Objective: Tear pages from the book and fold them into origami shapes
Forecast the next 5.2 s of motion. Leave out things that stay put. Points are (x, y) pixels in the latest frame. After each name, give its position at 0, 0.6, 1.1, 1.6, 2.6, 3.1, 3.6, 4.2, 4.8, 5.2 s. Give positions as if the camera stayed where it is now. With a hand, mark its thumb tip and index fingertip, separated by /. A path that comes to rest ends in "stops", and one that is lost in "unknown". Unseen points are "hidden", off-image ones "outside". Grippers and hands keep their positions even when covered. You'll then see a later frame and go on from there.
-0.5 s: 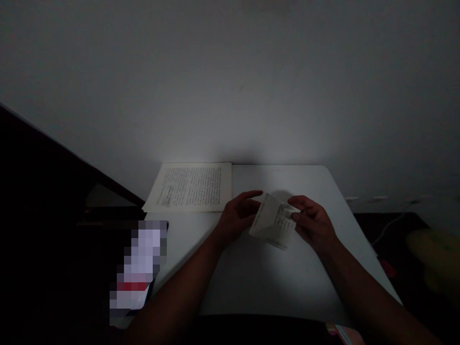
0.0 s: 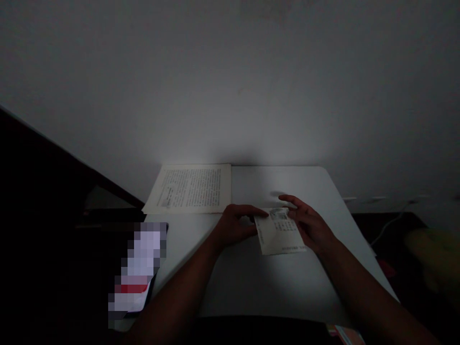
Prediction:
folded printed book page: (279, 232) (268, 207) (275, 206) (274, 203) (274, 198) (275, 200) (270, 212) (269, 218) (273, 214) (275, 218)
left hand: (265, 227)/(267, 216) (253, 209)/(252, 199) (259, 213)/(258, 204) (259, 211)/(260, 208) (255, 203)/(255, 206) (258, 206)/(256, 212) (258, 207)/(254, 201) (261, 210)/(259, 218) (261, 210)/(260, 221) (265, 215)/(261, 224)
right hand: (290, 213)/(283, 198) (284, 217)/(288, 206) (293, 214)/(294, 205) (293, 215)/(293, 209) (296, 207)/(293, 209) (293, 206)/(295, 213) (289, 210)/(295, 217) (284, 214)/(281, 206) (279, 218)/(280, 224) (280, 219)/(281, 225)

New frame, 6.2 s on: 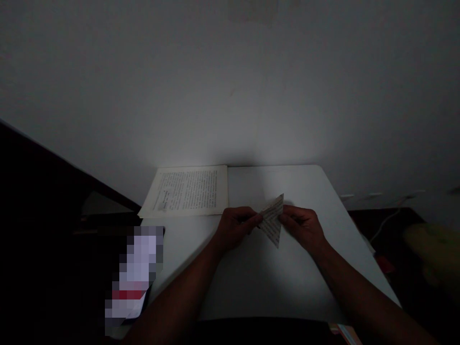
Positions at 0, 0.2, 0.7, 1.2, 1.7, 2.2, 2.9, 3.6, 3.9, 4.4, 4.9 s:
folded printed book page: (272, 219) (274, 221) (277, 225) (278, 228) (279, 229) (275, 232) (272, 235) (269, 241) (265, 237) (265, 234) (268, 231)
left hand: (264, 217)/(260, 227) (265, 219)/(261, 229) (268, 221)/(264, 231) (269, 224)/(266, 232) (270, 227)/(267, 234) (271, 228)/(271, 228) (270, 221)/(267, 225) (270, 221)/(269, 225) (268, 220)/(266, 224) (265, 217)/(264, 221) (265, 214)/(264, 220)
right hand: (280, 217)/(280, 226) (281, 217)/(280, 224) (285, 212)/(285, 223) (288, 210)/(287, 219) (292, 208)/(285, 211) (283, 210)/(280, 213) (274, 216)/(275, 222) (275, 215)/(275, 213) (270, 221)/(272, 219) (269, 220)/(272, 222) (272, 216)/(273, 221)

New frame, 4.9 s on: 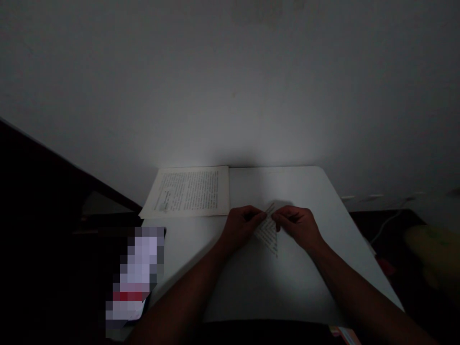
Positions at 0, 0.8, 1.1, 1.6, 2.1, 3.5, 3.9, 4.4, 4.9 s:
folded printed book page: (269, 232) (264, 234) (261, 234) (260, 233) (257, 232) (258, 235) stops
left hand: (267, 215)/(265, 221) (262, 219)/(258, 220) (260, 219)/(260, 217) (259, 220)/(261, 217) (253, 220)/(263, 219) (254, 225)/(259, 221) stops
right hand: (273, 217)/(274, 222) (268, 217)/(265, 216) (266, 219)/(262, 212) (267, 218)/(263, 214) (266, 226)/(263, 213) (266, 233)/(261, 215) (265, 239)/(261, 216) (265, 256)/(260, 221) (267, 265)/(261, 224)

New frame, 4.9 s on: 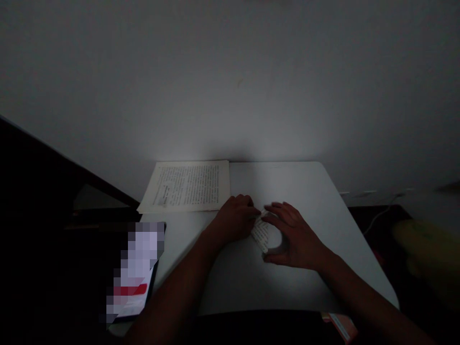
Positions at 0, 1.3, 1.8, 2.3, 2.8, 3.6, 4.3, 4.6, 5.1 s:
folded printed book page: (260, 232) (268, 226) (268, 226) (267, 224) (267, 225) (265, 226) (260, 229) stops
left hand: (255, 220)/(261, 216) (265, 217)/(265, 207) (264, 217)/(265, 208) (263, 217)/(264, 208) (259, 217)/(265, 213) (252, 217)/(255, 215) (254, 215)/(261, 214) (256, 220)/(261, 215) (256, 220)/(260, 215)
right hand: (269, 258)/(263, 219) (276, 221)/(277, 211) (271, 213)/(274, 210) (270, 199)/(271, 200) (269, 204)/(268, 203) (264, 212)/(266, 205) (256, 222)/(260, 214) (256, 230)/(261, 213) (269, 255)/(269, 218)

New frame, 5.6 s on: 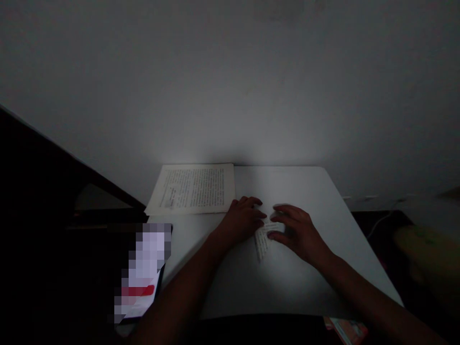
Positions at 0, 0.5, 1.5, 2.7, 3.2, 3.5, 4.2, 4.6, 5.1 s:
folded printed book page: (264, 236) (259, 230) (260, 232) (272, 212) (274, 217) (278, 217) (274, 225) (273, 223) (262, 207)
left hand: (262, 224)/(267, 219) (263, 219)/(264, 219) (265, 219)/(265, 220) (267, 199)/(270, 205) (263, 201)/(265, 199) (265, 202)/(267, 206) (263, 202)/(267, 214) (265, 202)/(267, 219) (250, 191)/(250, 214)
right hand: (272, 236)/(273, 220) (270, 237)/(267, 222) (269, 239)/(266, 229) (281, 216)/(276, 215) (273, 221)/(270, 220) (278, 221)/(270, 224) (282, 247)/(264, 225) (281, 252)/(259, 225) (279, 221)/(281, 207)

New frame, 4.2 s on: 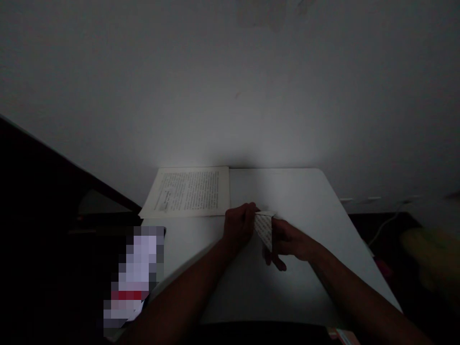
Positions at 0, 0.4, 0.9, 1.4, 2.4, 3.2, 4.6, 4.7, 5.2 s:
folded printed book page: (264, 228) (264, 226) (252, 210) (255, 213) (254, 210) (253, 210) (259, 211) (260, 211) (263, 208)
left hand: (253, 204)/(259, 217) (256, 205)/(259, 222) (239, 193)/(241, 217) (244, 197)/(244, 217) (264, 210)/(255, 208) (264, 212)/(255, 210) (264, 212)/(256, 206) (264, 212)/(257, 207) (259, 207)/(253, 207)
right hand: (271, 251)/(254, 228) (270, 256)/(250, 228) (269, 224)/(273, 209) (267, 220)/(263, 213) (275, 212)/(267, 210) (270, 213)/(266, 219) (275, 210)/(273, 214) (275, 210)/(274, 214) (277, 209)/(277, 213)

